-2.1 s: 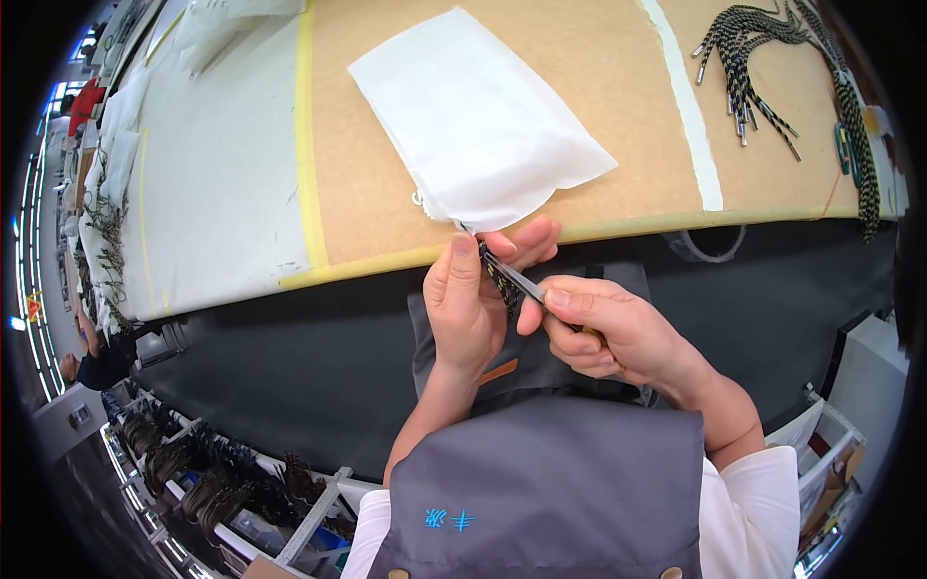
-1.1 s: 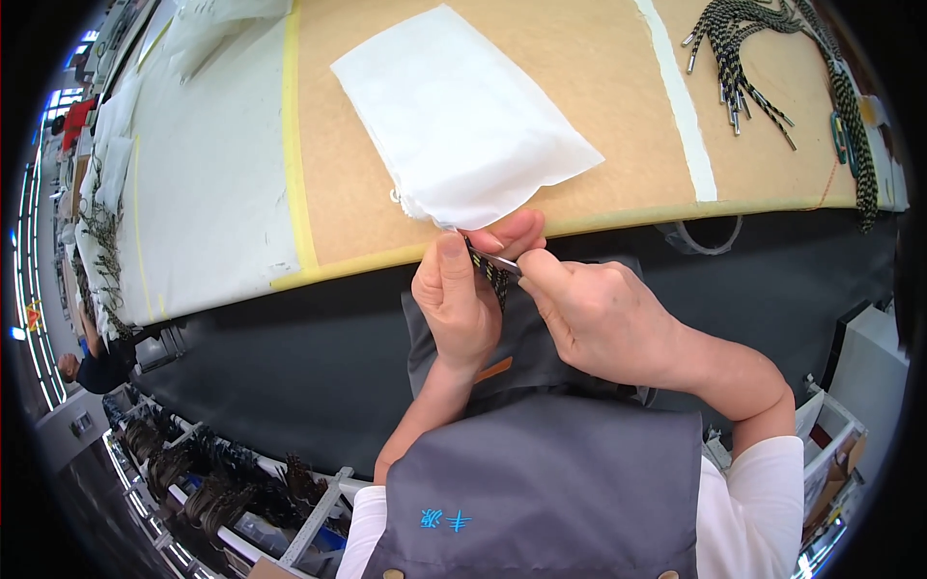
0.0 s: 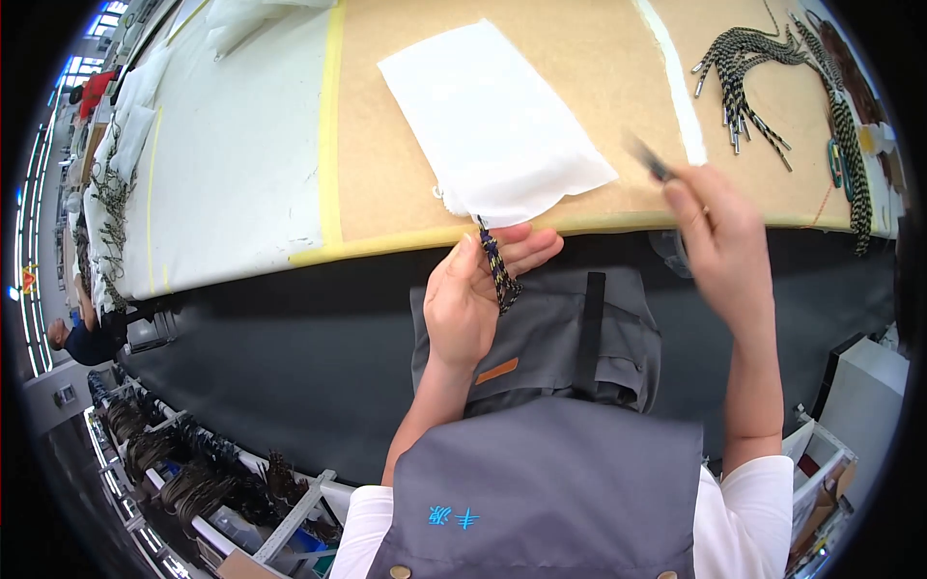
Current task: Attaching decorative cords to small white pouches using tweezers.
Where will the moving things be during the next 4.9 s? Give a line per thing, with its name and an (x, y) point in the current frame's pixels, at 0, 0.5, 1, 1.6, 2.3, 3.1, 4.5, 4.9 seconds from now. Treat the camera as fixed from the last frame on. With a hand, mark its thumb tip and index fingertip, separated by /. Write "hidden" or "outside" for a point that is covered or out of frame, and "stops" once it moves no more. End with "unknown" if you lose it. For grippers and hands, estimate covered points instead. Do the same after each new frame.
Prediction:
white pouch: (492, 127) (492, 127) (516, 124) (515, 122) (508, 137) (508, 137) (655, 13) (443, 155)
metal tweezers with yellow handle: (660, 171) (682, 151) stops
black and yellow braided cord: (498, 269) (510, 261) (579, 252) (593, 266) (565, 278) (535, 260) (519, 288) (403, 337)
left hand: (455, 235)/(523, 227) (511, 279)/(538, 276) (534, 246)/(554, 228) (543, 237)/(551, 228) (520, 283)/(525, 262) (536, 275)/(558, 263) (467, 369)/(476, 342) (443, 352)/(406, 265)
right hand: (666, 199)/(667, 189) (517, 269)/(527, 240) (565, 258)/(581, 232) (566, 249)/(572, 236) (554, 288)/(571, 265) (598, 137)/(615, 115) (656, 72)/(613, 61) (522, 133)/(440, 137)

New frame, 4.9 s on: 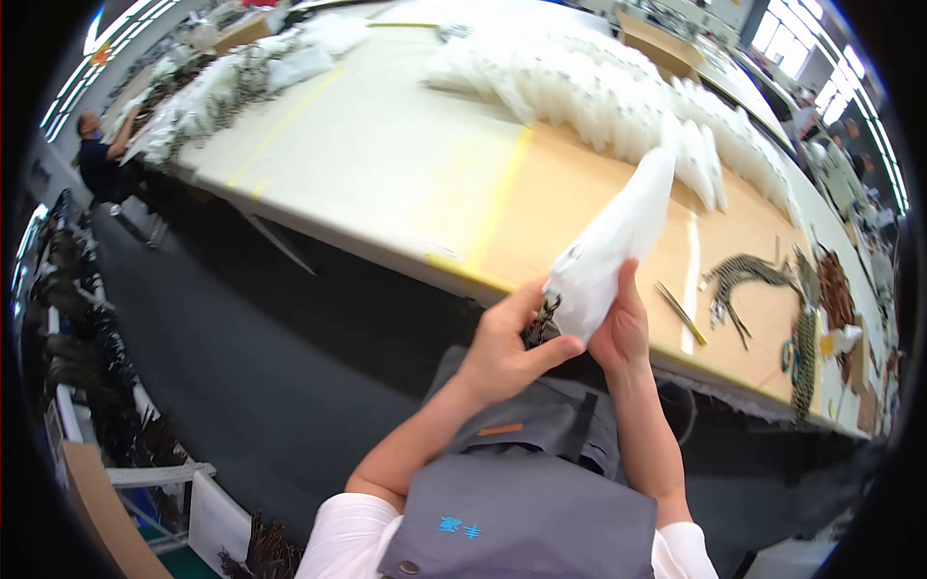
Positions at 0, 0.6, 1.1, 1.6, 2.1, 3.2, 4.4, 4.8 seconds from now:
white pouch: (611, 249) (283, 159) (283, 150) stops
white pouch: (714, 166) (714, 166) (714, 166) (714, 166) (716, 171) (624, 256) stops
black and yellow braided cord: (542, 321) (238, 183) hidden hidden hidden hidden hidden hidden
left hand: (571, 332)/(565, 286) (261, 167)/(265, 173) (455, 158)/(460, 134) (744, 268)/(747, 254) (746, 264)/(738, 259) (526, 272)/(533, 266) (587, 329)/(595, 293) (592, 316)/(601, 287)
right hand: (635, 259)/(596, 244) (602, 427)/(606, 417) (657, 194)/(661, 178) (715, 207)/(728, 194) (715, 203)/(727, 188) (620, 327)/(614, 298) (650, 327)/(653, 324) (715, 272)/(716, 265)

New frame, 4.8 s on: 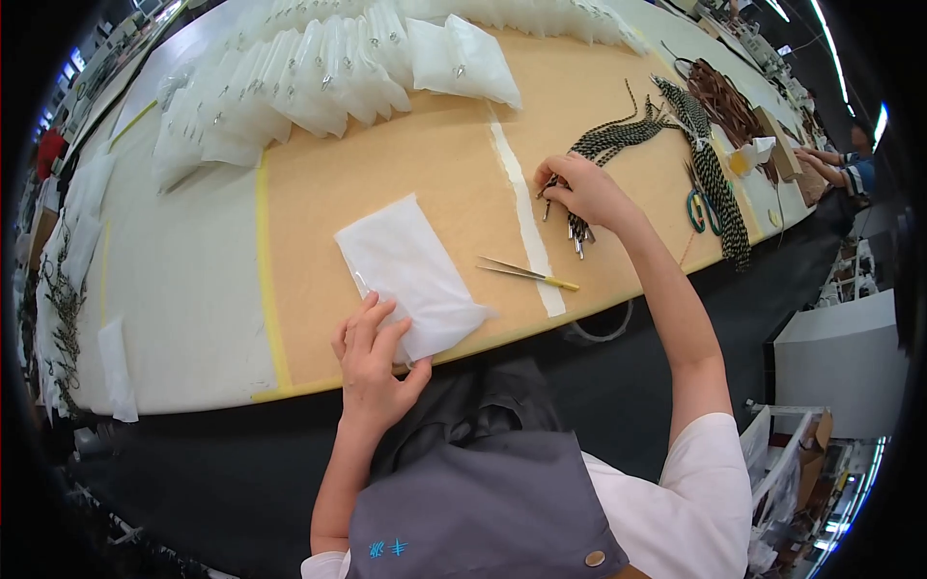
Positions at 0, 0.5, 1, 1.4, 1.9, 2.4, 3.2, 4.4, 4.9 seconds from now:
white pouch: (410, 278) (402, 281) (405, 286) (418, 289) (426, 297) (426, 296) (378, 255) stops
black and yellow braided cord: (555, 181) (522, 209) (498, 335) (506, 361) (495, 367) (489, 366) (447, 408) (415, 361) (419, 366)
left hand: (418, 356)/(406, 327) (414, 359)/(400, 330) (431, 349)/(412, 331) (430, 356)/(414, 342) (428, 367)/(408, 357) (404, 374)/(402, 373) (460, 457)/(456, 457) (412, 382)/(446, 379) (416, 391)/(443, 390)
right hand: (551, 188)/(549, 178) (602, 262)/(593, 254) (450, 392)/(439, 389) (438, 379)/(429, 380) (434, 384)/(423, 381) (426, 377)/(414, 376) (460, 420)/(458, 429) (408, 318)/(412, 308) (418, 365)/(431, 367)

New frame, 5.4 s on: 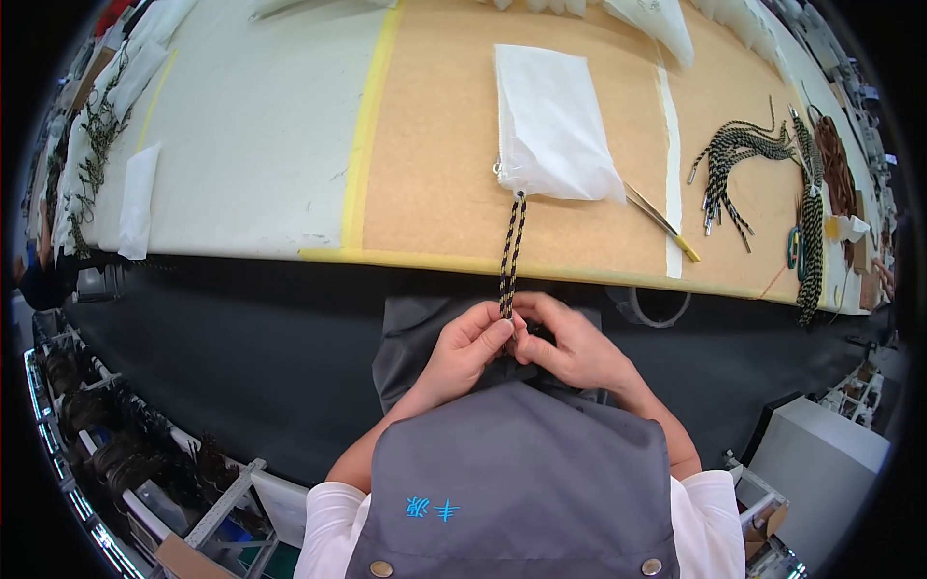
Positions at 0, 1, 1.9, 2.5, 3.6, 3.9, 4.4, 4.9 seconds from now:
black and yellow braided cord: (508, 282) (509, 289) (508, 290) (504, 289) (513, 269) (505, 272) (498, 266) (498, 264)
left hand: (505, 323)/(521, 324) (496, 327)/(508, 316) (494, 338)/(503, 327) (490, 341)/(501, 331) (504, 290)/(497, 286) (498, 282)/(508, 288) (492, 283)/(507, 283) (491, 284)/(509, 286)
right hand: (517, 339)/(516, 319) (528, 289)/(538, 293) (508, 309)/(516, 311) (505, 315)/(512, 319) (501, 311)/(519, 317) (541, 286)/(549, 280) (531, 237)/(523, 227) (521, 212)/(512, 205)

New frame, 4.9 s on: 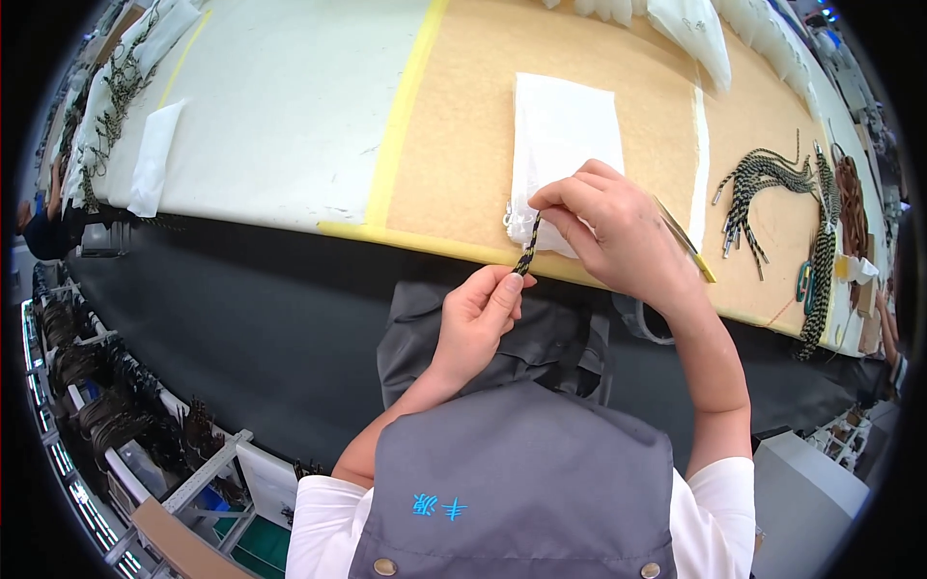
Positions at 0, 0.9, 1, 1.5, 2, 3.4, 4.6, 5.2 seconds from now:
black and yellow braided cord: (524, 261) (517, 265) (515, 260) (520, 273) (486, 286) (530, 290) (543, 292) (543, 287)
left hand: (514, 279)/(531, 284) (514, 274)/(514, 264) (513, 276)/(508, 268) (510, 280)/(517, 282) (506, 286)/(508, 274) (524, 299)/(523, 287) (537, 305)/(534, 300) (533, 298)/(534, 291)
right hand: (556, 211)/(548, 203) (493, 219)/(492, 217) (512, 223)/(508, 218) (543, 302)/(548, 285) (518, 265)/(524, 256) (550, 296)/(561, 293) (555, 301)/(553, 297) (550, 304)/(548, 286)

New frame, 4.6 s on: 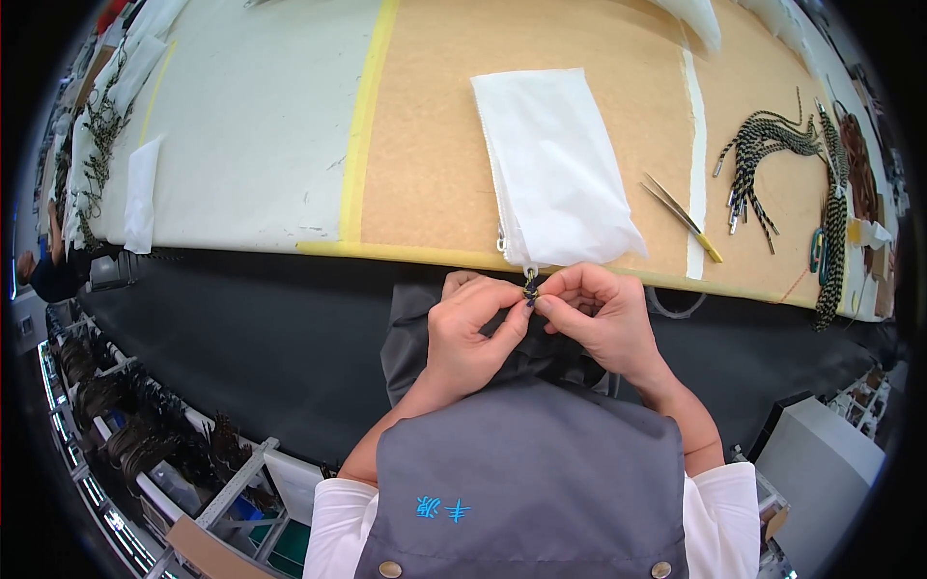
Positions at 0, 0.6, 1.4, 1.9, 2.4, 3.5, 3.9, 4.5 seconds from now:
metal tweezers with yellow handle: (684, 217) (684, 217) (655, 266) (571, 333) (569, 324) (566, 316) (569, 309) (572, 296)
left hand: (526, 305)/(521, 300) (521, 298)/(522, 290) (520, 285)/(545, 279) (520, 284)/(549, 280) (514, 279)/(546, 275) (521, 277)/(552, 272) (520, 264)/(565, 268) (534, 268)/(559, 269)
right hand: (544, 300)/(542, 294) (538, 304)/(536, 283) (656, 283)/(654, 279) (577, 337)/(554, 343) (574, 329)/(551, 332) (584, 323)/(566, 336) (577, 318)/(558, 316) (579, 312)/(575, 297)

